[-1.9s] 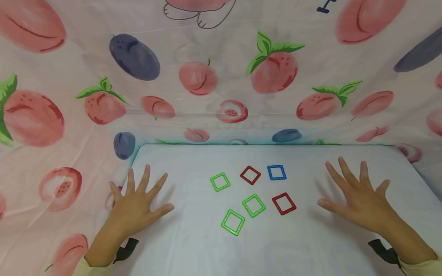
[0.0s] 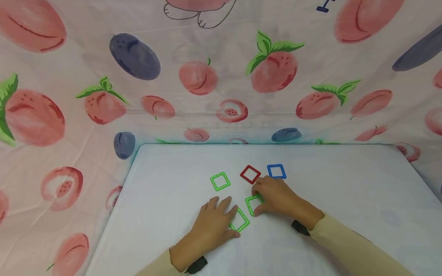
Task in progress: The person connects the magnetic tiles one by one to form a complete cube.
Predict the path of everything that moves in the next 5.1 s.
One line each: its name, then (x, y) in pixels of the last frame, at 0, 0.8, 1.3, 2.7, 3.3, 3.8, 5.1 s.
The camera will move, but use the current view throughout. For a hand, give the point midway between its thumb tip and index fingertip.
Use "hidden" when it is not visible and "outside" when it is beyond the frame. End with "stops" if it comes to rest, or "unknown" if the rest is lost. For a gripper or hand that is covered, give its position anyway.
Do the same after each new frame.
green square magnetic tile: (256, 205) (259, 204) (260, 209) (250, 206) (252, 204) (251, 205) (243, 211)
left hand: (239, 221) (236, 213) (236, 211) (235, 209) (236, 217) (238, 215) (236, 204)
right hand: (254, 207) (257, 207) (257, 207) (256, 197) (262, 202) (261, 202) (246, 212)

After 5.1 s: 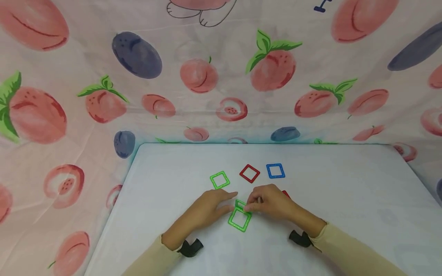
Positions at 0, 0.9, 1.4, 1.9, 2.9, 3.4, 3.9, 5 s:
green square magnetic tile: (240, 219) (245, 224) (248, 220) stops
green square magnetic tile: (243, 208) (244, 214) (243, 211) (243, 207) (242, 208) (237, 217) stops
red square magnetic tile: (284, 199) (282, 202) (281, 196) (263, 204) (253, 202) (242, 204) stops
blue square magnetic tile: (276, 171) (276, 171) (276, 171) (276, 171) (276, 171) (276, 171) (275, 174) (260, 212)
left hand: (236, 201) (240, 216) (240, 216) (241, 213) (242, 214) (242, 204) stops
right hand: (246, 209) (283, 208) (282, 205) (265, 205) (260, 204) (251, 201) (279, 181) (259, 212)

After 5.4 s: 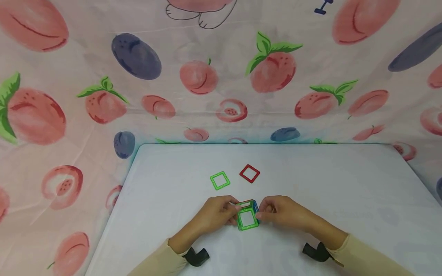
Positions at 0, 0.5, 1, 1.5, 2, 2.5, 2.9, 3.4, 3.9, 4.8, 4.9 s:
green square magnetic tile: (239, 220) (244, 225) (244, 226) (251, 231) (253, 229) stops
red square magnetic tile: (244, 205) (241, 208) (241, 208) (242, 216) stops
red square magnetic tile: (249, 173) (249, 173) (262, 178) (271, 203) (264, 217) stops
green square magnetic tile: (220, 180) (220, 180) (220, 180) (220, 180) (220, 180) (220, 180) (220, 180) (220, 180) (220, 179) (251, 213) (251, 215)
left hand: (242, 207) (241, 208) (243, 204) (247, 211) (250, 215) stops
right hand: (259, 215) (257, 196) (264, 186) (271, 209) (263, 216) (263, 216) (265, 213) (263, 189) (231, 184) (259, 223) (259, 226)

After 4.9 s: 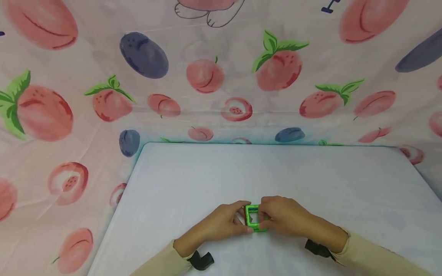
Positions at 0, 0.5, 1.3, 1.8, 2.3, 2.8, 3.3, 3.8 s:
green square magnetic tile: (256, 221) (259, 218) (257, 217) (259, 216) (258, 216) (256, 212) stops
blue square magnetic tile: (254, 209) (255, 207) (257, 204) stops
red square magnetic tile: (270, 217) (270, 217) (269, 214) (270, 212) stops
green square magnetic tile: (256, 215) (259, 215) (258, 211) stops
left hand: (254, 217) (254, 210) stops
right hand: (263, 226) (259, 207) (266, 195) (266, 220) (266, 216) (265, 208) stops

